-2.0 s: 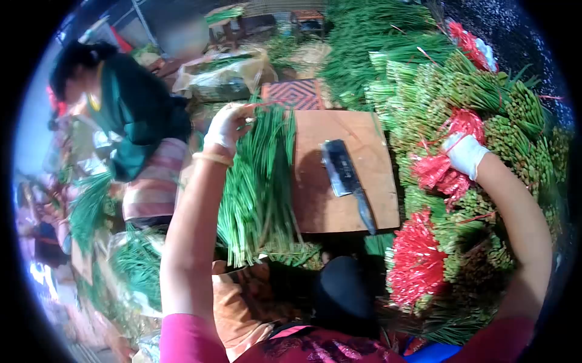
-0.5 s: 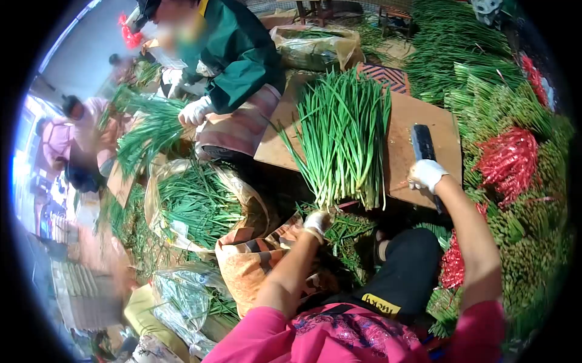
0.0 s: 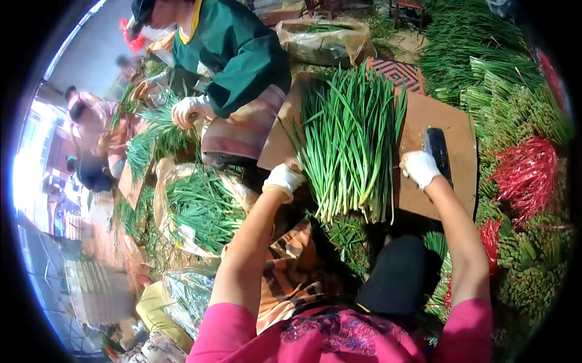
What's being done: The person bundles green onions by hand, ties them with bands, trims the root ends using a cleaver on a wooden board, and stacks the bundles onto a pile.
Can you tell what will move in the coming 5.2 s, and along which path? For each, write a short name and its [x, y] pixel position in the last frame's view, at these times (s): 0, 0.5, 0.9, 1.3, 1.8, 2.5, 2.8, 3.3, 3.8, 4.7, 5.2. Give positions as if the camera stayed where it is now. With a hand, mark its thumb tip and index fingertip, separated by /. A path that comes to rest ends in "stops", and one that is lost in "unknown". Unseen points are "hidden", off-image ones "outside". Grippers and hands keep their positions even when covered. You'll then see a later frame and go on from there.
large bundle of green onions: [350, 145] [350, 145] [348, 143] [337, 136] [337, 141] [338, 139] [339, 140] [334, 140] [337, 140] [394, 152] [396, 139]
red plastic tie: [397, 167] [394, 168] [356, 164] [311, 160] [303, 163] [308, 165] [307, 165] [321, 163] [334, 161] [365, 174] [372, 186]
left hand: [303, 177]/[298, 176] [306, 169]/[305, 170] [320, 160]/[319, 161] [315, 161]/[313, 162] [301, 165]/[303, 162] [306, 169]/[304, 166] [306, 169]/[305, 164] [301, 166]/[297, 166] [310, 162]/[310, 164] [352, 155]/[350, 153] [359, 163]/[353, 163]
right hand: [402, 167]/[406, 168] [403, 170]/[402, 168] [354, 159]/[355, 153] [309, 160]/[307, 154] [304, 163]/[304, 157] [312, 162]/[312, 161] [308, 162]/[309, 160] [305, 162]/[306, 161] [452, 201]/[471, 178] [367, 202]/[369, 199] [358, 184]/[360, 138]

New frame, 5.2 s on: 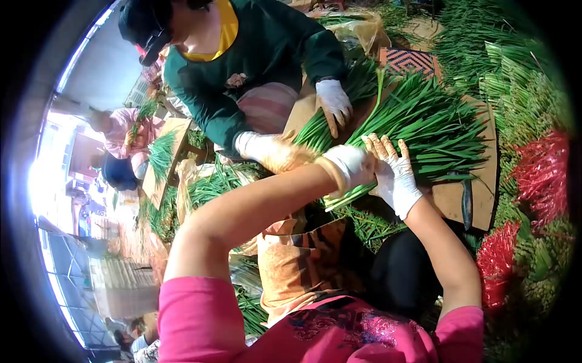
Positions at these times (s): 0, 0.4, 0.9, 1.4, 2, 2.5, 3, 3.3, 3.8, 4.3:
large bundle of green onions: [409, 136] [404, 137] [420, 166] [402, 171] [396, 94] [388, 82] [378, 135] [372, 138] [370, 122] [403, 128]
red plastic tie: [384, 189] [390, 197] [397, 208] hidden hidden hidden [375, 165] [364, 163] hidden hidden
left hand: [368, 166]/[363, 166] [364, 159]/[358, 153] [410, 194]/[383, 148] [369, 235]/[371, 173] [379, 153]/[380, 117] [379, 141]/[373, 102] [347, 162]/[334, 149] [356, 182]/[345, 173] [348, 211]/[370, 176] [370, 206]/[356, 149]
right hand: [371, 185]/[369, 139] [363, 160]/[363, 160] [419, 218]/[417, 218] [405, 233]/[404, 219] [444, 151]/[437, 140] [432, 139]/[427, 132] [404, 175]/[405, 177] [386, 176]/[391, 176] [373, 160]/[374, 161] [369, 155]/[369, 159]

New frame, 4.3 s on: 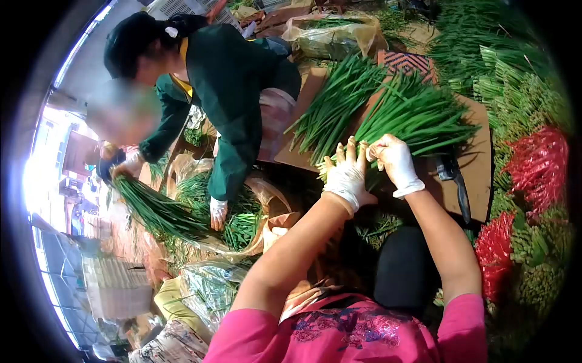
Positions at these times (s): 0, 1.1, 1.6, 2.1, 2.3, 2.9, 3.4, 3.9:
large bundle of green onions: [405, 123] [407, 121] [398, 119] [393, 125] [394, 123] [391, 126] stops
left hand: [374, 197]/[360, 143] [360, 186]/[355, 129] [349, 188]/[339, 173] [240, 214]/[237, 206] [333, 194]/[326, 189] [323, 179]/[322, 181] [249, 215]/[247, 207] [280, 212]/[278, 204]
right hand: [373, 148]/[373, 151] [369, 143]/[371, 152] [365, 110]/[364, 114] [366, 110]/[365, 117] [365, 112]/[363, 117] stops

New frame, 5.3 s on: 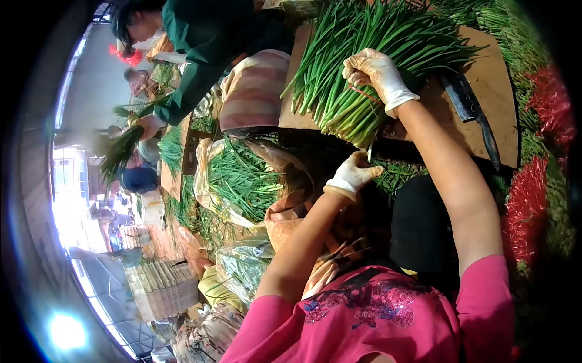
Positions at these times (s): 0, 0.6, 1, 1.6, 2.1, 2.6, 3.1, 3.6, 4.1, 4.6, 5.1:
large bundle of green onions: [387, 68] [394, 60] [411, 75] [404, 59] [380, 58] [404, 60] [409, 65] [417, 68] [337, 105] [358, 99] [354, 92]
red plastic tie: [364, 93] [378, 109] [389, 121] [384, 117] [362, 83] [371, 94] [379, 105] [385, 114] [419, 116] hidden hidden
cleaver with dark handle: [467, 104] [467, 104] [467, 104] [467, 104] [467, 104] [467, 104] [467, 104] [467, 104] [467, 104] [469, 100] [488, 81]
left hand: [375, 160]/[368, 155] [360, 116]/[331, 71] [385, 132]/[353, 81] [384, 132]/[354, 79] [354, 132]/[335, 80] [384, 113]/[364, 65] [387, 119]/[363, 70] [390, 69]/[369, 62] [393, 131]/[398, 131] [438, 125]/[431, 64] [443, 104]/[431, 60]
right hand: [350, 55]/[350, 63] [334, 54]/[336, 61] [407, 120]/[404, 126] [394, 112]/[407, 120] [388, 63]/[385, 70] [387, 63]/[381, 72] [407, 102]/[402, 99] [427, 88]/[421, 89] [374, 73]/[380, 56] [484, 140]/[490, 131] [494, 129]/[496, 126]

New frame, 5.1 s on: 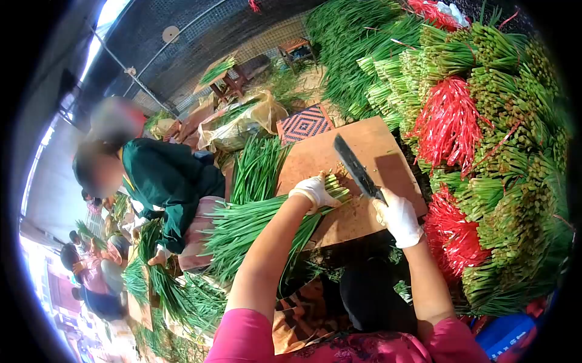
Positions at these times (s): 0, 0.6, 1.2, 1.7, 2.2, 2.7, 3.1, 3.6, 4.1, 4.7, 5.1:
large bundle of green onions: [273, 221] [267, 228] [267, 221] [271, 227] [277, 229] [283, 250] [261, 227] hidden hidden [463, 26] hidden
red plastic tie: hidden hidden hidden hidden hidden [321, 232] [247, 227] hidden hidden hidden hidden
cleaver with dark handle: [359, 172] [333, 178] [334, 175] [342, 188] [369, 191] stops
left hand: [337, 204]/[323, 174] [334, 204]/[322, 186] [336, 206]/[325, 186] [338, 208]/[327, 188] [316, 199]/[298, 186] [313, 250]/[299, 204] [264, 246]/[231, 201] outside/[256, 303] [279, 244]/[272, 226] [285, 240]/[277, 227] [281, 266]/[275, 251]
right hand: [375, 202]/[378, 199] [350, 202]/[356, 200] [349, 199]/[352, 199] [353, 218]/[354, 219] [382, 214]/[384, 201] [336, 229]/[334, 228] [275, 261]/[297, 209] unknown

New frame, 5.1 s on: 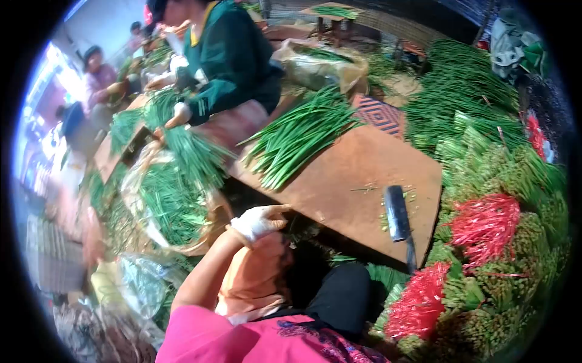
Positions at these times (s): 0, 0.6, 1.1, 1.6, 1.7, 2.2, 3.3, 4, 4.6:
yellowish plastic bag of green onions: [175, 201] [175, 201] [161, 203] [165, 200] [169, 198] [160, 202] [146, 207] [137, 208] [149, 206]
handful of loose green onions: hidden hidden hidden hidden hidden hidden [147, 177] [143, 200] [164, 176]
left hand: [283, 221]/[287, 203] [160, 218]/[162, 212] [197, 246]/[195, 241] [145, 198]/[128, 196] [139, 197]/[128, 195] [121, 210]/[116, 204] [81, 248]/[77, 242] [149, 211]/[148, 214] [166, 168]/[149, 164]

